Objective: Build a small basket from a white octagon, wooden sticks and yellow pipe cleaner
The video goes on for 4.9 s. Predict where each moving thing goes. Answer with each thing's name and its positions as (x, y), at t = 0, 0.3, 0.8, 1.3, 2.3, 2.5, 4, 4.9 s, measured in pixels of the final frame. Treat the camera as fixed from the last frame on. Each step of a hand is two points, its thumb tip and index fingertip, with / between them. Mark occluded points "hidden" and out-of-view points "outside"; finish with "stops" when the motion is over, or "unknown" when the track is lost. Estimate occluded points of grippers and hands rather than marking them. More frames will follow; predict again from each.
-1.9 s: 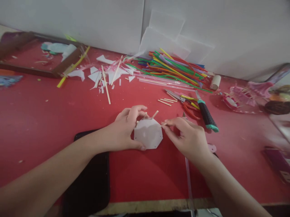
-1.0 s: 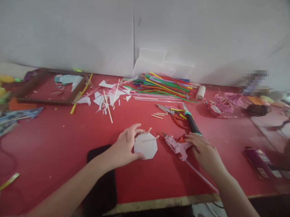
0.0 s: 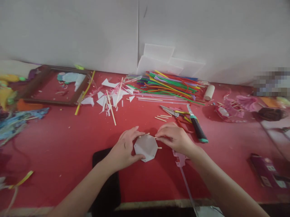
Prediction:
short wooden stick: (160, 148) (160, 148) (160, 148) (160, 147) (158, 141) (158, 141) (156, 134) (156, 134)
left hand: (144, 156)/(143, 134) (144, 156)/(143, 134) (144, 155)/(143, 134) (144, 155)/(143, 134) (125, 135)/(127, 126) (127, 130)/(125, 125) (144, 155)/(140, 129) (143, 154)/(140, 128)
right hand: (157, 137)/(156, 140) (158, 139)/(155, 142) (159, 139)/(154, 142) (175, 115)/(171, 111) (167, 116)/(162, 117) (184, 124)/(179, 121) (184, 157)/(188, 160) (184, 157)/(187, 160)

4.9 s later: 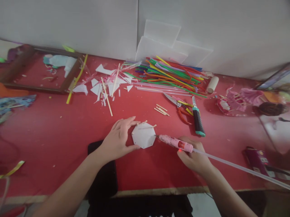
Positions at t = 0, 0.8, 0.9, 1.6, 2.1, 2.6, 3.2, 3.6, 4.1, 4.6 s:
pink hot glue gun: (178, 143) (171, 140) (170, 143) stops
short wooden stick: (155, 126) (150, 122) stops
short wooden stick: hidden hidden hidden (159, 109) (156, 126) (156, 127) (156, 128) stops
left hand: (140, 146)/(137, 120) (141, 148)/(135, 119) (141, 153)/(135, 118) (140, 147)/(137, 120) (141, 147)/(138, 121) (141, 147)/(136, 119) (141, 146)/(137, 118) stops
right hand: (182, 149)/(185, 152) (185, 141)/(173, 131) (179, 130)/(174, 125) (163, 113)/(161, 113) (160, 126)/(155, 124) (158, 126)/(153, 126) (158, 127)/(153, 127) (158, 128)/(153, 127) (159, 129)/(150, 129) (158, 130)/(150, 128)

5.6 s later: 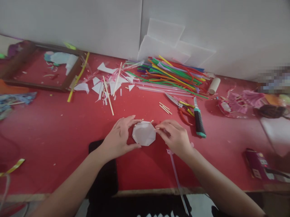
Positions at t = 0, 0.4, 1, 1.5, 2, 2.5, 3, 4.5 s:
pink hot glue gun: (171, 148) (171, 148) (171, 148) (171, 148) (171, 148) (179, 135) (178, 139) (176, 138)
short wooden stick: (152, 121) (152, 121) (152, 121) (152, 121) (144, 119) (140, 120) stops
short wooden stick: (157, 129) (156, 128) (156, 128) (156, 128) (152, 123) (150, 121) stops
left hand: (140, 145)/(139, 120) (141, 144)/(140, 120) (140, 149)/(133, 113) (141, 146)/(137, 116) (142, 150)/(138, 119) (140, 144)/(137, 117) (141, 146)/(139, 120) (140, 145)/(138, 119)
right hand: (158, 128)/(156, 129) (158, 129)/(156, 132) (157, 128)/(156, 129) (157, 129)/(155, 129) (183, 144)/(176, 127) (183, 141)/(179, 134) (179, 144)/(183, 147) (179, 144)/(184, 146)

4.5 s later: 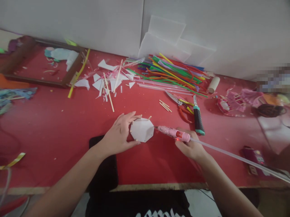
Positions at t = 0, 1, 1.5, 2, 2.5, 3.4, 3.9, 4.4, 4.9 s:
short wooden stick: (165, 106) (165, 106) (168, 109) (162, 120) (158, 124) (156, 125) stops
right hand: (178, 141)/(183, 142) (182, 123)/(177, 120) (172, 109)/(166, 104) (162, 121)/(159, 120) (163, 125)/(158, 123) (159, 126)/(158, 126) (158, 126)/(157, 129) stops

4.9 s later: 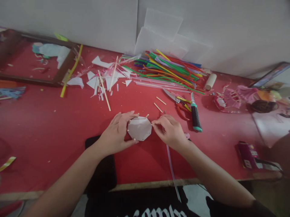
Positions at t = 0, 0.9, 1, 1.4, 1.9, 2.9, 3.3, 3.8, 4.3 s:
white octagon base: (140, 128) (140, 128) (140, 128) (140, 128) (139, 129) (134, 118) stops
pink hot glue gun: (167, 132) (167, 132) (167, 132) (167, 132) (167, 132) (171, 134) stops
short wooden stick: (138, 115) (138, 114) (138, 114) (138, 114) (137, 116) (126, 105) (128, 106) stops
short wooden stick: (147, 116) (147, 116) (147, 115) (147, 115) (146, 116) (137, 103) (139, 105) stops
short wooden stick: (154, 124) (153, 125) (153, 125) (153, 125) (152, 124) (147, 109) (148, 111) stops
left hand: (137, 139)/(137, 117) (137, 138)/(137, 117) (137, 138)/(137, 117) (136, 138)/(138, 116) (136, 139)/(137, 116) (136, 134)/(115, 109) (137, 134)/(123, 108) (137, 133)/(125, 108) (137, 134)/(129, 108)
right hand: (155, 124)/(154, 127) (155, 125)/(155, 128) (155, 125)/(155, 128) (155, 125)/(155, 128) (167, 128)/(164, 117) unknown

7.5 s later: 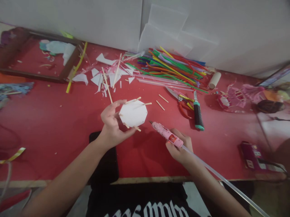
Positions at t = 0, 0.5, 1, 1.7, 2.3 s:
white octagon base: (134, 113) (138, 117) (139, 120) stops
pink hot glue gun: (169, 136) (169, 129) stops
short wooden stick: (138, 99) (140, 104) (137, 106) (136, 109) (136, 109)
short wooden stick: (148, 104) (148, 107) (147, 108) stops
short wooden stick: (160, 105) (160, 105) (160, 105) (155, 106) (152, 115)
left hand: (139, 126)/(124, 103) (140, 131)/(131, 105) (139, 132)/(127, 102) (138, 136)/(137, 109) (140, 135)/(136, 107)
right hand: (170, 141)/(172, 142) (180, 133)/(171, 125) (166, 104)/(166, 101) (158, 106)/(156, 106) (156, 114)/(153, 115)

